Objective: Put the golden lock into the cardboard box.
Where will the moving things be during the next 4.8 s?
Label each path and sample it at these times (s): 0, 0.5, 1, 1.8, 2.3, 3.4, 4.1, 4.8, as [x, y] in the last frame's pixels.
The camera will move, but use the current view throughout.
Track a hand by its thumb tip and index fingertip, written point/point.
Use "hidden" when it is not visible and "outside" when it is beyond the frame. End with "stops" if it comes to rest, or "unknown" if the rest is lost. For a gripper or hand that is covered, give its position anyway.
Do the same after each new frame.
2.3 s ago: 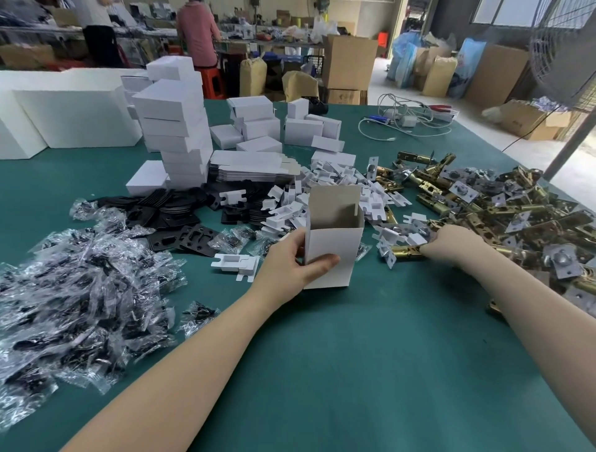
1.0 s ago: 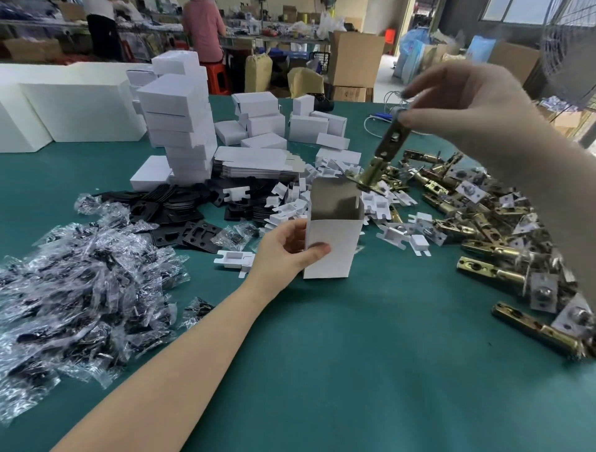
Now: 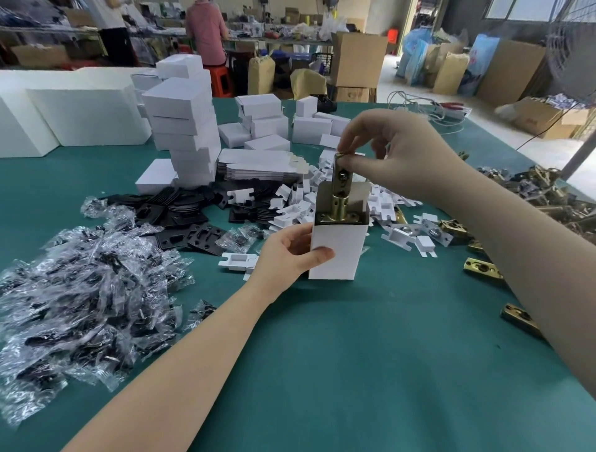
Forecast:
white plastic insert: [399, 238] [399, 238] [396, 240] [400, 241] [386, 253] [360, 206] [354, 204] [359, 213]
right hand: [340, 161]/[339, 151] [384, 161]/[381, 148] [396, 242]/[393, 225] [399, 240]/[396, 228] [389, 257]/[376, 239] [367, 213]/[364, 206] [361, 209]/[358, 199] [369, 219]/[367, 211]

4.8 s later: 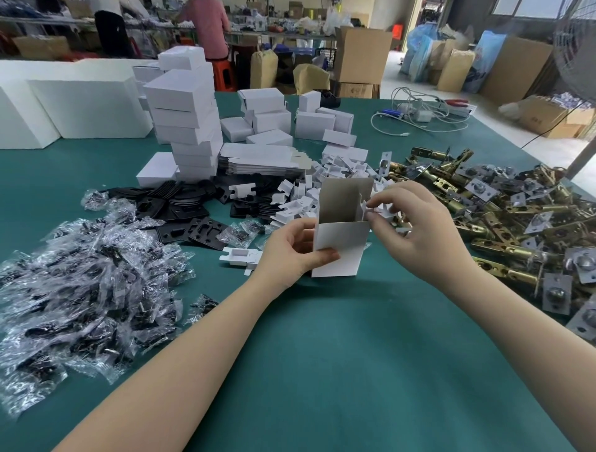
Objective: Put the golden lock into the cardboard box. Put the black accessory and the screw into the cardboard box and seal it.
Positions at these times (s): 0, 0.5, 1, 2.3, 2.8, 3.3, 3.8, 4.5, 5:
small white cardboard box: [341, 239] [341, 237] [340, 236] [333, 235] stops
white plastic insert: [362, 209] [352, 216] hidden hidden hidden hidden hidden hidden hidden
black strike plate: hidden hidden hidden hidden hidden hidden [227, 215] [226, 198] [234, 221]
left hand: [339, 253]/[331, 225] [339, 252]/[331, 227] [336, 250]/[329, 224] [197, 199]/[193, 192] [215, 189]/[217, 176] [194, 173]/[195, 162] [213, 213]/[234, 205] [230, 184]/[221, 183] [231, 215]/[241, 212]
right hand: [372, 215]/[370, 207] [345, 231]/[358, 218] [344, 206]/[370, 173] [329, 250]/[338, 232] stops

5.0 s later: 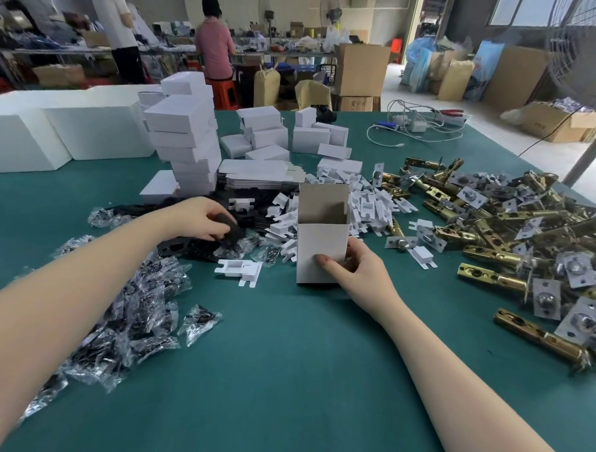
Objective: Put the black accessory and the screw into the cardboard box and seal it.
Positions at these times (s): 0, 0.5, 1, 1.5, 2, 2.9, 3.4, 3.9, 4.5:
black strike plate: [230, 234] [230, 175] [276, 167] [324, 203] [323, 207] hidden hidden hidden hidden
small clear bag of screws: hidden hidden hidden hidden hidden hidden [180, 279] [201, 254] [239, 232]
left hand: [227, 229]/[237, 225] [238, 185]/[239, 178] [279, 154]/[281, 155] [330, 192]/[334, 185] [329, 198]/[333, 196] [267, 223]/[269, 222] [182, 276]/[187, 267] [206, 241]/[205, 241] [221, 227]/[239, 215]
right hand: [319, 256]/[326, 243] [319, 257]/[327, 244] [319, 255]/[327, 242] [319, 255]/[326, 244] [332, 240]/[330, 233] [318, 260]/[330, 241] stops

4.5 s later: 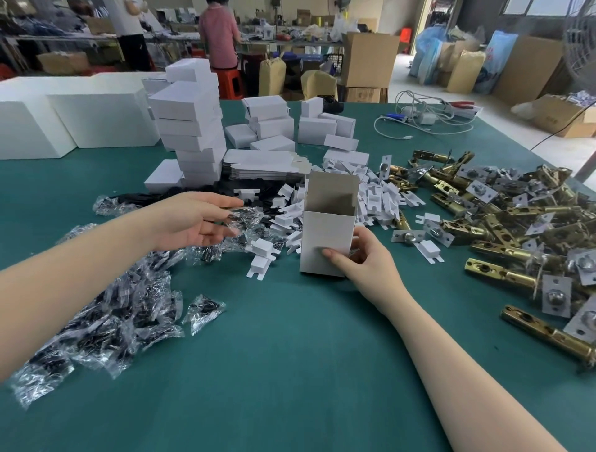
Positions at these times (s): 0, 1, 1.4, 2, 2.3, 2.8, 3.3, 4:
small clear bag of screws: [244, 222] [344, 201] [342, 204] [341, 206] [345, 201] [341, 194] [337, 202] [332, 214]
left hand: [227, 216]/[244, 205] [324, 188]/[345, 193] [319, 187]/[343, 195] [337, 206]/[335, 206] [337, 197]/[336, 197] [330, 186]/[342, 181] [329, 196]/[347, 206] [325, 203]/[316, 197]

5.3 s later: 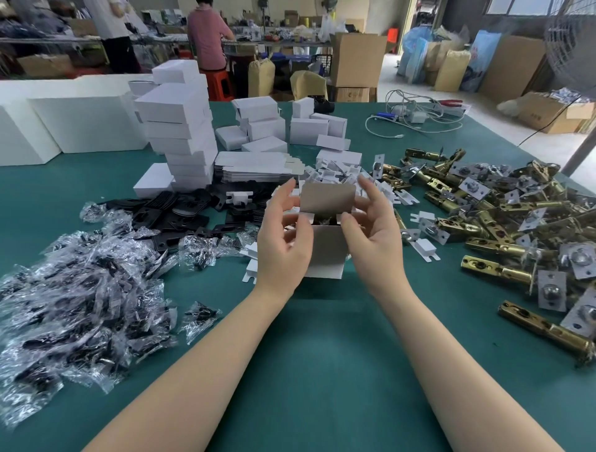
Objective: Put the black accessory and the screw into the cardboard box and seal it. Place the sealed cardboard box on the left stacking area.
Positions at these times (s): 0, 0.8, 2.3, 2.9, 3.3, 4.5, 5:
small white cardboard box: [327, 240] [324, 247] [323, 240] [190, 189] [122, 162] [153, 172] [153, 172]
flat white box blank: hidden hidden hidden hidden [250, 153] [262, 162] [289, 99]
left hand: [304, 215]/[295, 182] [311, 226]/[317, 213] [327, 269]/[317, 229] unknown
right hand: [344, 215]/[355, 181] [337, 230]/[338, 219] [328, 266]/[340, 209] [334, 246]/[329, 228] [332, 248]/[325, 239] [326, 262]/[319, 255] [331, 245]/[325, 244]

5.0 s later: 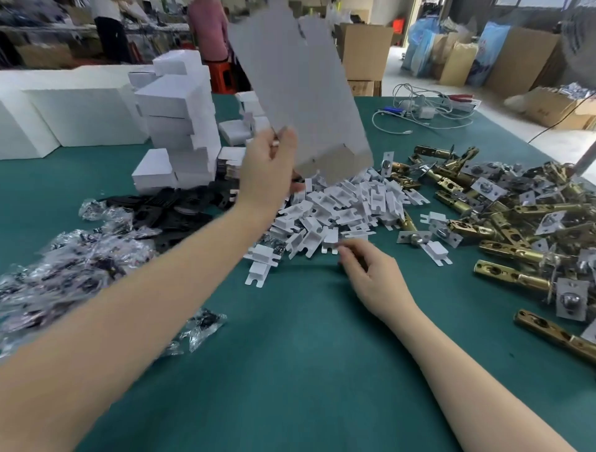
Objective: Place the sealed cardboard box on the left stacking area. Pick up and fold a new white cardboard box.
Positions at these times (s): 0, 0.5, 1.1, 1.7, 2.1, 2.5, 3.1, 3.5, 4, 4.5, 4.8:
flat white box blank: [300, 93] [343, 215] [336, 208] [336, 221] [345, 224] [340, 236] [344, 256] [341, 257] [349, 275] [333, 258] [344, 237]
left hand: [289, 128]/[298, 136] [326, 254]/[328, 222] [310, 240]/[318, 215] [319, 259]/[307, 205] [341, 244]/[323, 214] [326, 252]/[306, 219] [321, 239]/[313, 249] [308, 232]/[318, 242] [318, 240]/[319, 250] [296, 230]/[306, 240] [323, 241]/[323, 241]
right hand: [340, 249]/[334, 248] [353, 252]/[366, 220] [339, 255]/[345, 220] [368, 253]/[362, 220] [367, 243]/[350, 235] [363, 231]/[349, 246] [371, 233]/[367, 255] [373, 234]/[365, 250] [389, 231]/[381, 250] [367, 241]/[359, 261] [372, 237]/[369, 249]

